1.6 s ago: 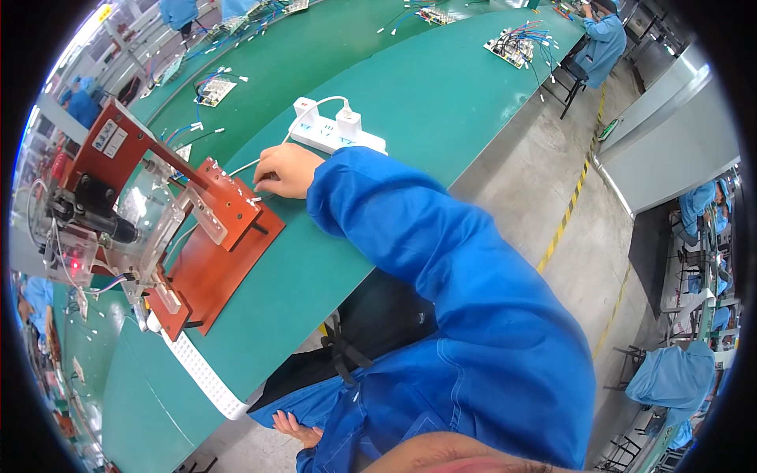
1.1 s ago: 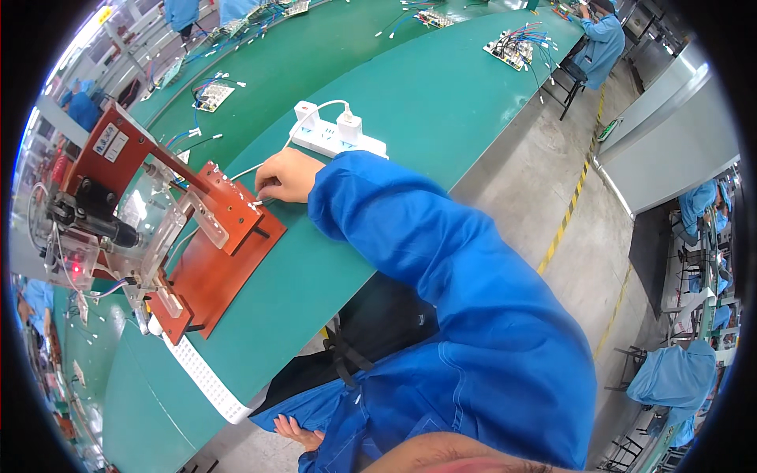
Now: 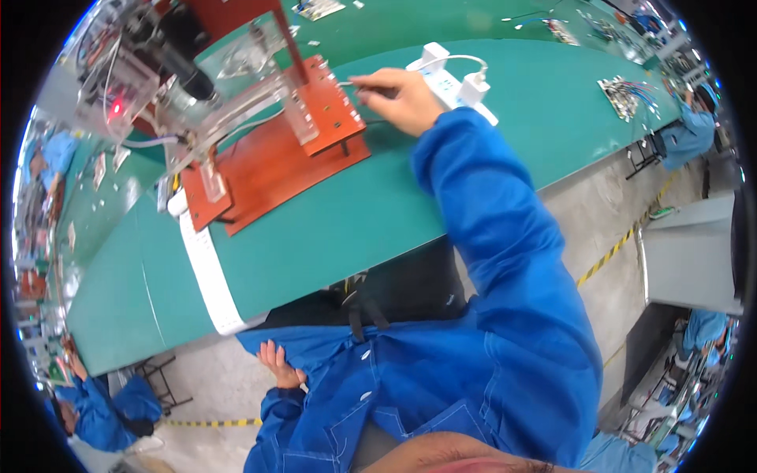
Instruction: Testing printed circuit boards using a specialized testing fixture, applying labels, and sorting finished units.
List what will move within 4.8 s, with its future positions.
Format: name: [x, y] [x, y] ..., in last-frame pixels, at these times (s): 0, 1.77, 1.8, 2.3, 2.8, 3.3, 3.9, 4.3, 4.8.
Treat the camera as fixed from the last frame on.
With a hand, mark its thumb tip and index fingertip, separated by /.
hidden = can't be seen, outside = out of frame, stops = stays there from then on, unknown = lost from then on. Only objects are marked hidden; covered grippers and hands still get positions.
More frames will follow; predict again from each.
small dark screw: hidden [359, 78] [357, 79] [349, 93] stops
right hand: [365, 96]/[352, 82] [368, 80]/[357, 68] [366, 81]/[356, 69] [357, 96]/[346, 87] [361, 98]/[346, 90] stops

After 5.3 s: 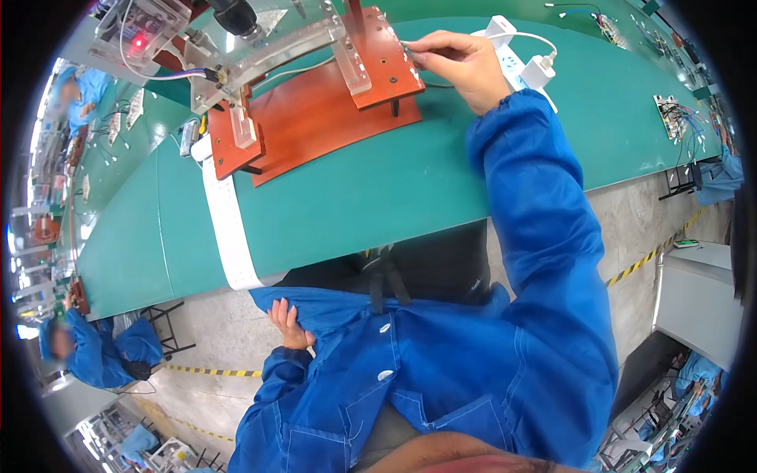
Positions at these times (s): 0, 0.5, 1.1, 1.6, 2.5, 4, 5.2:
left hand: [310, 331]/[292, 306] [311, 329]/[293, 305] [310, 330]/[293, 305] [309, 330]/[293, 305] [306, 326]/[287, 303] [300, 313]/[285, 294] [307, 322]/[290, 297]
right hand: [419, 56]/[407, 46] [422, 56]/[413, 45] [420, 57]/[413, 45] [414, 55]/[406, 44] [402, 61]/[396, 53] [425, 76]/[418, 76] [470, 84]/[445, 70]

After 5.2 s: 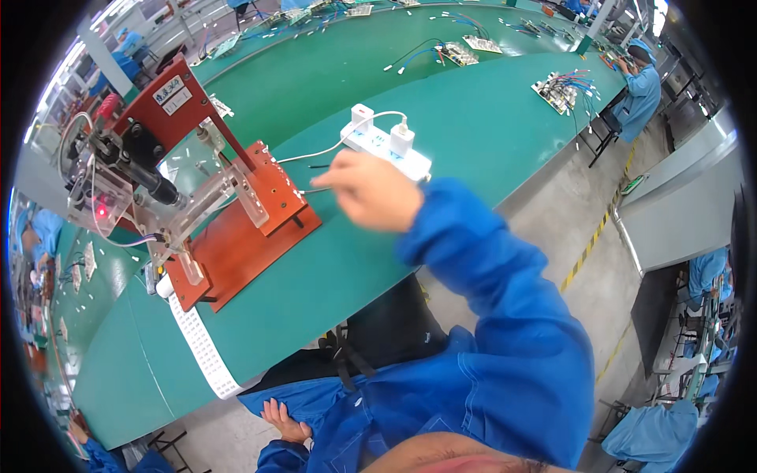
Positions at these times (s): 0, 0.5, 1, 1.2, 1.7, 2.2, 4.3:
green circuit board with wires: [459, 53] [454, 50] [450, 48] [462, 96] [460, 93] [368, 87] [221, 210]
left hand: [303, 421]/[279, 403] [297, 423]/[276, 403] [300, 416]/[276, 396] [298, 413]/[275, 393] [298, 419]/[280, 400] [254, 362]/[262, 355] unknown
right hand: [348, 180]/[325, 177] [407, 52]/[425, 52] [501, 54]/[498, 53] [525, 104]/[516, 85] [479, 111]/[478, 106] [453, 117]/[451, 130] [220, 226]/[233, 250]

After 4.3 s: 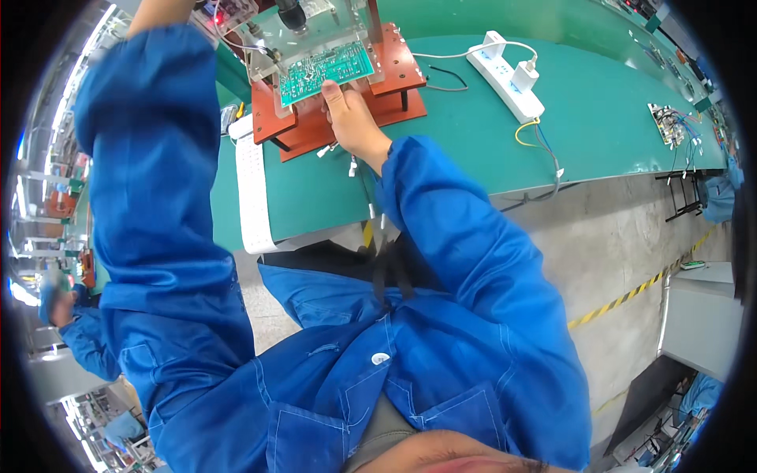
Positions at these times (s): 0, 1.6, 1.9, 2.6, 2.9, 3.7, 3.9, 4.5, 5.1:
green circuit board with wires: [326, 73] [337, 85] [327, 76] [322, 78] [334, 80] [318, 84] [319, 81] [310, 85] [310, 85]
right hand: [322, 82]/[323, 113] [339, 88]/[334, 116] [344, 78]/[335, 108] [337, 76]/[328, 107] [351, 81]/[340, 111] [350, 70]/[336, 95] [351, 68]/[337, 92] [357, 69]/[338, 88] [358, 64]/[342, 90]

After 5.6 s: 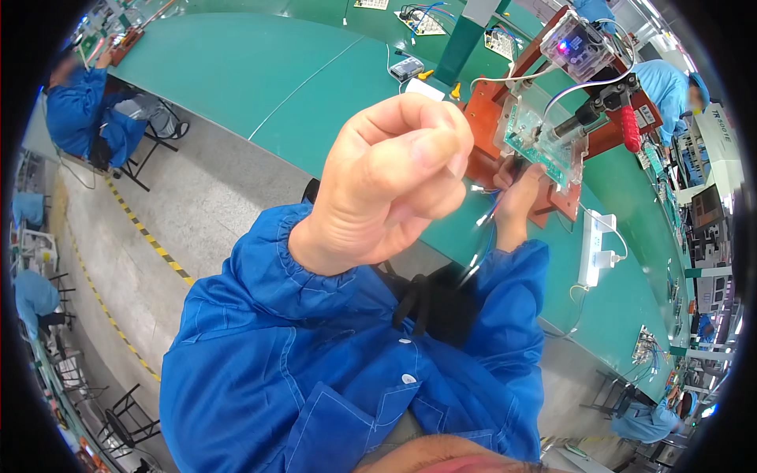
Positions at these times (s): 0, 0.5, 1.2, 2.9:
white label strip: [423, 90] [423, 90] [377, 164] [379, 150]
left hand: [424, 119]/[437, 154] [386, 129]/[379, 156] [336, 216]/[322, 180] [258, 210]/[257, 185]
right hand: [548, 163]/[513, 152] [541, 168]/[506, 166] [377, 222]/[378, 205] [657, 48]/[671, 46]

